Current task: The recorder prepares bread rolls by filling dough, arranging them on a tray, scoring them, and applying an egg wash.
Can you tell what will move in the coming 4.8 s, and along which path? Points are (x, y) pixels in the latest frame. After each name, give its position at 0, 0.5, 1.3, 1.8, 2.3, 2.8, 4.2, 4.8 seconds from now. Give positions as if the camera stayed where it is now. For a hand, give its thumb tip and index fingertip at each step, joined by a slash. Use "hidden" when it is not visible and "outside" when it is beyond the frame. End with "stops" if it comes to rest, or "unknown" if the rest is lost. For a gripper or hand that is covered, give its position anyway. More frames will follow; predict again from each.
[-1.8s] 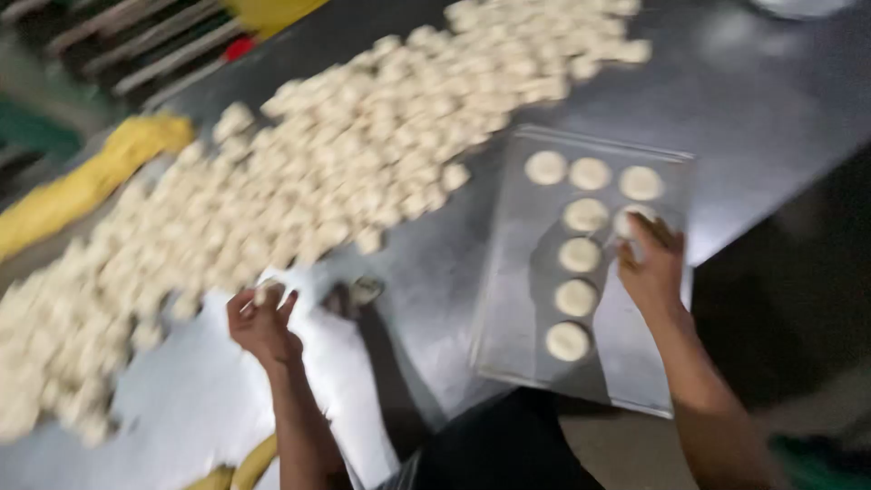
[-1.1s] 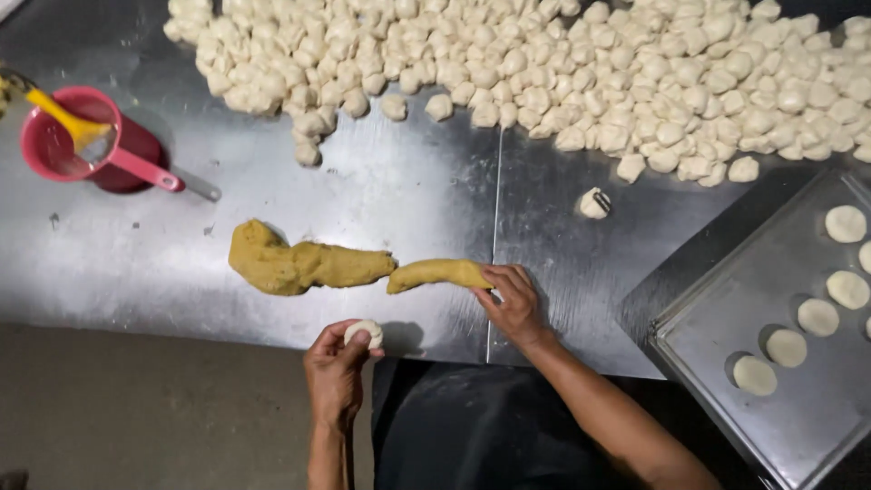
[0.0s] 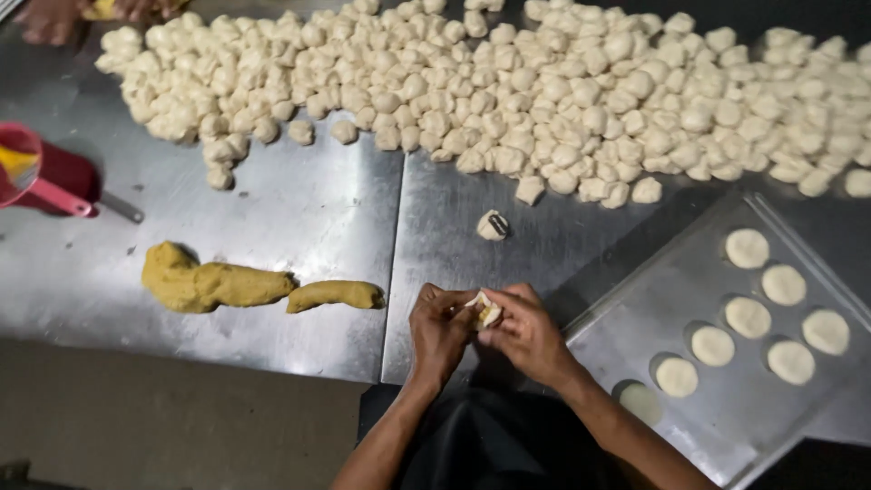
white dough round: (485, 310) (464, 312) (464, 326) (464, 333) (532, 356) (570, 308) (703, 269) (695, 276)
white dough round: hidden hidden hidden hidden hidden hidden (326, 318) (265, 363)
dough lump with razor blade: (493, 226) (493, 226) (493, 226) (493, 226) (494, 234) (333, 252) (347, 249) (347, 249)
left hand: (479, 312)/(477, 299) (469, 335)/(473, 303) (362, 371)/(372, 352) (426, 262)/(429, 252) (498, 234)/(484, 231) (304, 238)/(303, 247) (323, 318)/(316, 297) (272, 360)/(268, 343)
right hand: (486, 332)/(481, 301) (481, 334)/(474, 307) (484, 278)/(534, 266) (483, 303)/(508, 290) (537, 357)/(528, 341) (571, 318)/(562, 301) (669, 281)/(702, 270) (365, 316)/(370, 283)

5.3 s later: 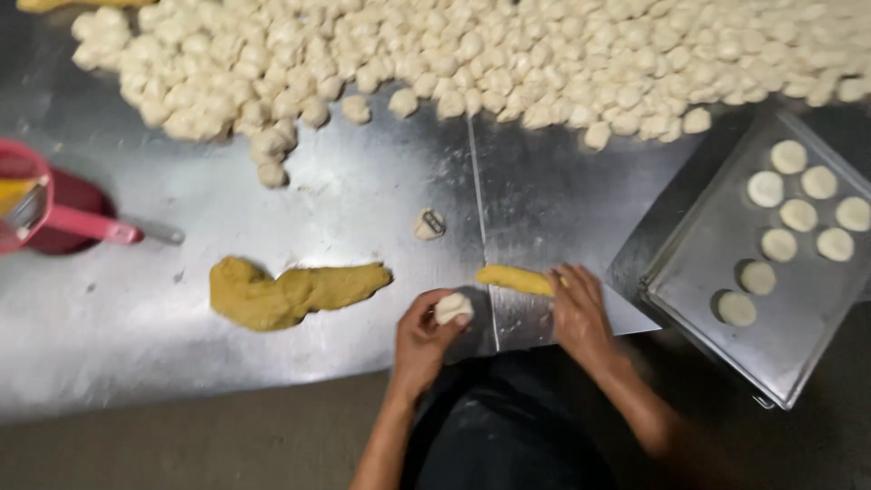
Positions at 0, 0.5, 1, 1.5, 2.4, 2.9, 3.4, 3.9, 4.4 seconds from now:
white dough round: (453, 309) (549, 206) (549, 206) (549, 206) (549, 206) (549, 206) (513, 225) (594, 268) (628, 281)
dough lump with razor blade: (429, 225) (425, 224) (424, 175) (413, 173) stops
thin yellow filling rope: (519, 279) (513, 282) (499, 304) (508, 282) (525, 242) (469, 274) (469, 266) (444, 271) (444, 271)
left hand: (463, 317)/(454, 297) (438, 233)/(404, 211) (422, 169)/(408, 165) (553, 232)/(521, 181) (537, 223)/(514, 176) (472, 253)/(464, 226) (514, 225)/(509, 210) (577, 282)/(566, 260) (590, 288)/(580, 280)
right hand: (557, 301)/(549, 280) (542, 322)/(550, 289) (537, 334)/(535, 303) (546, 239)/(594, 219) (556, 223)/(593, 192) (527, 298)/(534, 279) (535, 292)/(537, 282) (594, 294)/(576, 274) (600, 307)/(592, 274)

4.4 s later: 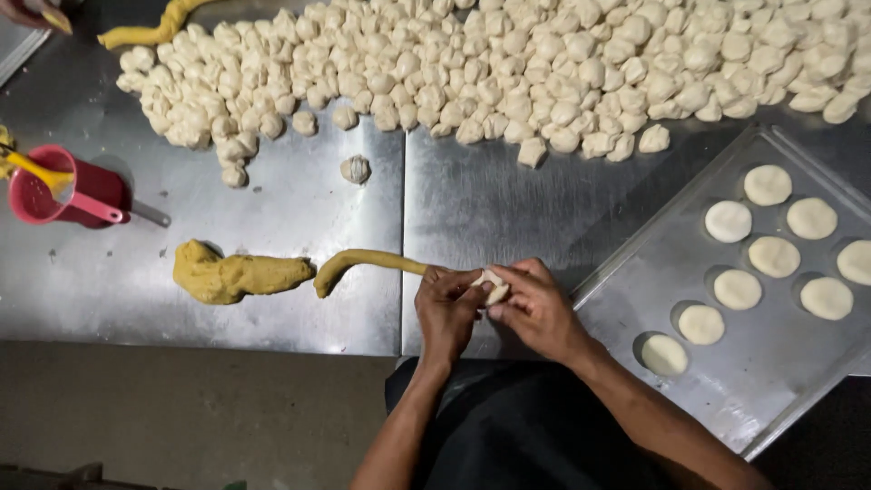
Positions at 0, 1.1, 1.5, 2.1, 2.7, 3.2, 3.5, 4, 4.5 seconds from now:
white dough round: (491, 286) (509, 273) (497, 273) (774, 375) (800, 324) (787, 339) stops
white dough round: (532, 152) (532, 152) (532, 152) (528, 212) (387, 252) (351, 288) (374, 285) (444, 284) (465, 275)
thin yellow filling rope: (369, 257) (369, 257) (369, 257) (369, 257) (369, 257) (384, 269) (358, 260) stops
small pinch of yellow filling: hidden hidden hidden hidden hidden hidden (461, 279) (448, 295) hidden
left hand: (487, 291)/(482, 283) (401, 281)/(414, 270) (480, 216)/(481, 220) (525, 212)/(513, 198) (389, 258)/(387, 245) (359, 288)/(362, 276) (378, 289)/(386, 282) (445, 305)/(451, 275) (461, 287)/(462, 269)
right hand: (494, 311)/(490, 278) (530, 228)/(571, 216) (516, 236)/(549, 224) (754, 386)/(765, 370) (739, 329)/(750, 315) (445, 294)/(449, 278) (460, 285)/(459, 278) (458, 294)/(464, 271) (487, 276)/(471, 259)

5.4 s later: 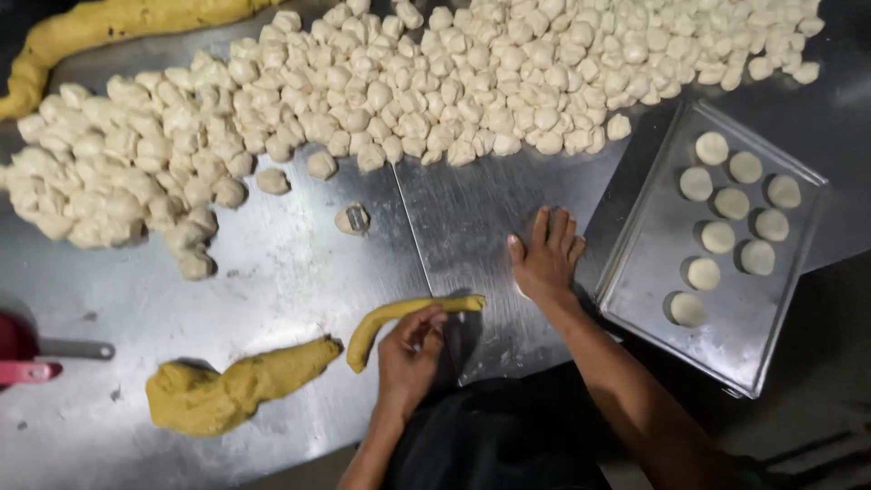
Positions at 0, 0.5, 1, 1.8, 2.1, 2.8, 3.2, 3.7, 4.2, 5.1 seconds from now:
white dough round: (523, 289) (520, 299) (654, 318) (674, 239) stops
white dough round: hidden hidden hidden (509, 199) (443, 284) (438, 311) (531, 331) (563, 328) (553, 326) (520, 301)
small pinch of yellow filling: hidden hidden hidden hidden hidden (507, 303) (523, 333) hidden hidden hidden
left hand: (437, 333)/(438, 313) (474, 190)/(473, 177) (464, 202)/(462, 196) (494, 194)/(476, 199) (427, 282)/(414, 269) (448, 332)/(439, 297) (535, 352)/(524, 311) (543, 348)/(542, 324) (527, 353)/(530, 300) (447, 207)/(441, 206)
right hand: (512, 237)/(546, 208) (526, 263)/(544, 250) (670, 326)/(658, 306) (608, 324)/(597, 313) (497, 332)/(496, 306) (508, 321)/(503, 294) (531, 331)/(534, 302) (546, 323)/(543, 313) (541, 318)/(538, 309) (509, 248)/(542, 220)

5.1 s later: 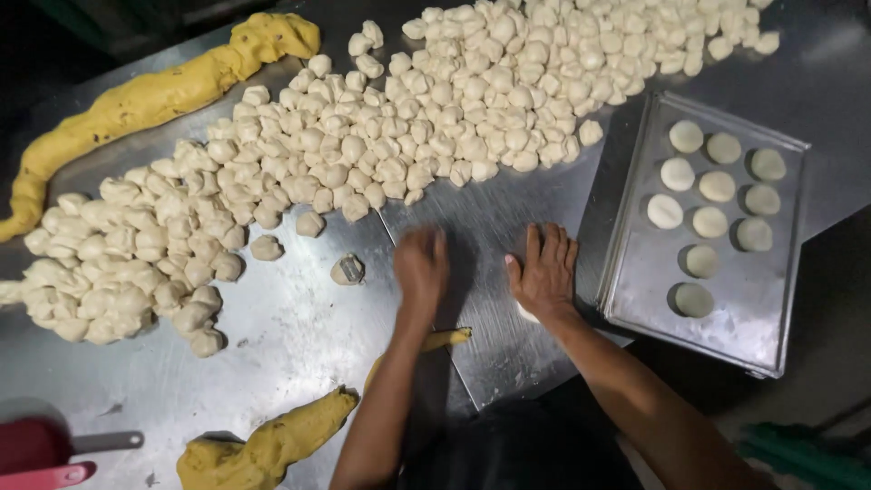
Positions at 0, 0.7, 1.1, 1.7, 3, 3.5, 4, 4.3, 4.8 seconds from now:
white dough round: (527, 312) (725, 309) (758, 285) (752, 292) stops
white dough round: hidden (558, 332) (582, 314) (392, 391) (560, 331) (557, 337) (530, 349) (518, 354) (605, 384)
thin yellow filling rope: (427, 342) (427, 342) (427, 342) (402, 358) (377, 380) stops
left hand: (440, 234)/(434, 234) (533, 332)/(530, 321) (553, 323)/(544, 306) (383, 382)/(374, 372) (527, 331)/(520, 318) (550, 364)/(530, 311) (453, 412)/(448, 386) (433, 423)/(430, 399) (415, 222)/(409, 214)
right hand: (507, 261)/(533, 229) (745, 318)/(735, 298) (740, 305)/(760, 283) (472, 353)/(469, 338) (551, 350)/(533, 315) (553, 336)/(541, 319) (490, 297)/(502, 261) (487, 292)/(505, 253) (606, 365)/(584, 355)

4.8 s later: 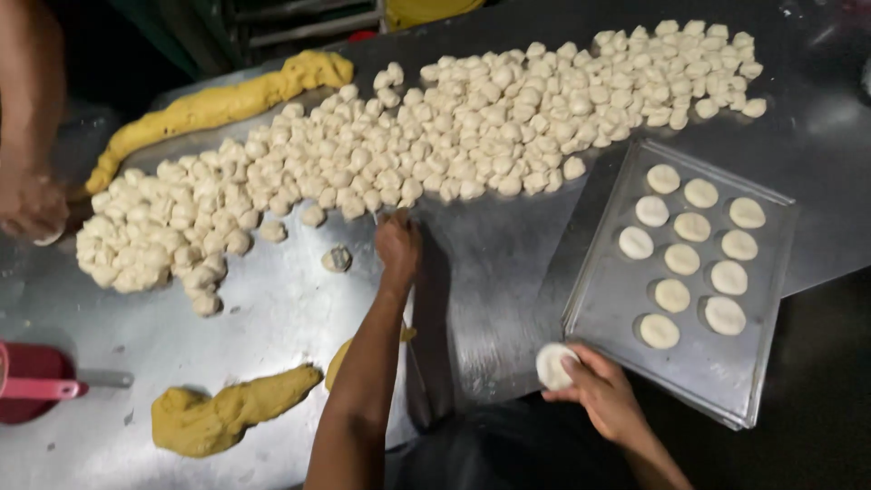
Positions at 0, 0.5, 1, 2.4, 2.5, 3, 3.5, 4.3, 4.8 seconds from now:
white dough round: (555, 366) (627, 364) (622, 280) stops
white dough round: hidden (449, 197) (443, 354) (432, 315) (467, 313) (500, 314) (500, 308) (497, 329) (521, 365)
small pinch of yellow filling: hidden hidden hidden (456, 321) (477, 319) (505, 313) hidden hidden hidden
left hand: (412, 220)/(408, 213) (456, 200)/(452, 197) (428, 362)/(438, 349) (454, 339)/(427, 307) (483, 330)/(464, 301) (494, 312)/(487, 305) (500, 337)/(492, 296) (408, 330)/(415, 314) (339, 202)/(337, 216)
right hand: (568, 360)/(553, 353) (640, 372)/(625, 355) (616, 295)/(619, 278) (467, 333)/(453, 317) (489, 325)/(475, 314) (517, 324)/(500, 295) (509, 324)/(508, 303) (479, 285)/(506, 255) (529, 366)/(540, 356)

